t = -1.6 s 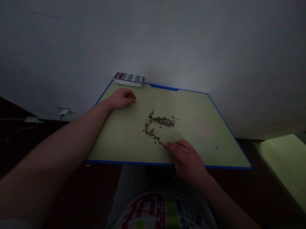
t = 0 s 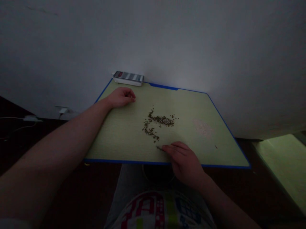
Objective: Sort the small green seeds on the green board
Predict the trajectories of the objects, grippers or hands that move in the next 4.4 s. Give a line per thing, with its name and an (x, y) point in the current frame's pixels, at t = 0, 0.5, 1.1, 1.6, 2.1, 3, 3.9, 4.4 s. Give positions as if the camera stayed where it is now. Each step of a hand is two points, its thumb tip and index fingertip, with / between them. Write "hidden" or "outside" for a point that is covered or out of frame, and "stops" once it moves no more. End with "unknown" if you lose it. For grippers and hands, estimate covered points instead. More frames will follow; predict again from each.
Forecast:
small clear plastic scraper: (161, 149) (164, 143) (162, 144) (161, 148) (161, 144) (170, 133) (161, 144) (159, 144)
right hand: (173, 156)/(160, 149) (175, 151)/(163, 143) (173, 153)/(161, 144) (173, 156)/(161, 147) (170, 155)/(161, 144) (177, 144)/(169, 133) (174, 153)/(162, 144) (171, 152)/(158, 144)

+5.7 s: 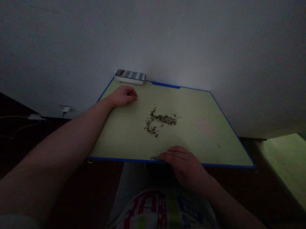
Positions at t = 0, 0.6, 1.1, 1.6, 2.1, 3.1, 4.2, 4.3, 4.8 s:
small clear plastic scraper: (157, 158) (157, 156) (161, 162) (167, 160) (155, 142) (167, 136) (161, 128) (163, 126) (185, 128)
right hand: (173, 161)/(159, 160) (172, 159)/(157, 156) (176, 165)/(163, 166) (183, 166)/(168, 161) (164, 156)/(155, 144) (173, 148)/(165, 137) (164, 140)/(160, 130) (166, 136)/(161, 128) (191, 138)/(184, 128)

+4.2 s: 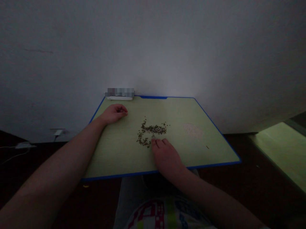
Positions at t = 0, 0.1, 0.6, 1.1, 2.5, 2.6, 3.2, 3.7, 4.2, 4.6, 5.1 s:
small clear plastic scraper: (153, 139) (154, 136) (175, 135) (176, 130) (179, 127) (183, 125) (176, 119) (145, 111) (145, 127) (160, 111) (161, 127)
right hand: (157, 149)/(152, 141) (158, 145)/(153, 138) (182, 143)/(175, 135) (182, 138)/(175, 131) (183, 129)/(180, 129) (186, 127)/(183, 128) (181, 119)/(178, 119) (148, 108)/(144, 109) (149, 126)/(144, 126) (166, 111)/(161, 111) (166, 126)/(163, 127)

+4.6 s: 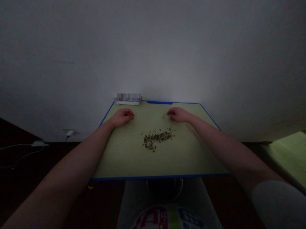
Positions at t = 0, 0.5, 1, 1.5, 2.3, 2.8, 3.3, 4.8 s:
small clear plastic scraper: (166, 116) (166, 132) (153, 116) (166, 120) (167, 122) (155, 130) (139, 125) (180, 132)
right hand: (171, 116)/(167, 116) (171, 131)/(168, 132) (159, 115)/(154, 114) (172, 122)/(167, 121) (171, 123)/(167, 121) (161, 130)/(155, 129) (145, 122)/(140, 124) (183, 131)/(180, 128)

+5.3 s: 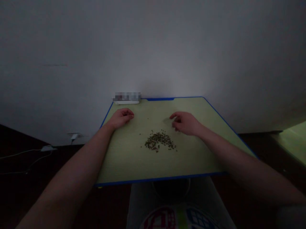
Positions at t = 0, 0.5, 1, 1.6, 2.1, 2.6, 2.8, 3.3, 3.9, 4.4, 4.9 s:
small clear plastic scraper: (169, 122) (149, 123) (148, 125) (146, 139) (155, 132) (139, 143) (145, 146) (193, 140) (172, 146) (180, 151) (173, 156)
pile of small green seeds: (159, 141) (159, 141) (159, 141) (159, 141) (159, 141) (159, 141) (155, 148) (160, 142) stops
right hand: (173, 123)/(168, 119) (152, 120)/(145, 121) (154, 124)/(147, 124) (154, 137)/(148, 141) (163, 131)/(157, 131) (147, 139)/(141, 143) (152, 142)/(146, 148) (197, 142)/(194, 136) (174, 147)/(171, 141) (186, 155)/(180, 148) (180, 158)/(172, 152)

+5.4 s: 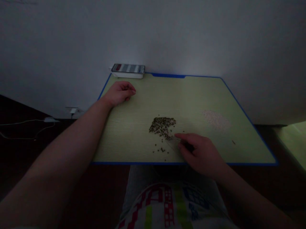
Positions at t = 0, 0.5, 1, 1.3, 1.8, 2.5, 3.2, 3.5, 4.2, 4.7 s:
small clear plastic scraper: (174, 140) (170, 139) (165, 149) (162, 149) (181, 134) (161, 139) (166, 146) (170, 143) stops
right hand: (182, 144)/(173, 136) (178, 144)/(167, 137) (178, 156)/(166, 149) (175, 157)/(164, 148) (192, 142)/(184, 133) (175, 147)/(163, 138) (181, 154)/(168, 145) (184, 152)/(172, 143) stops

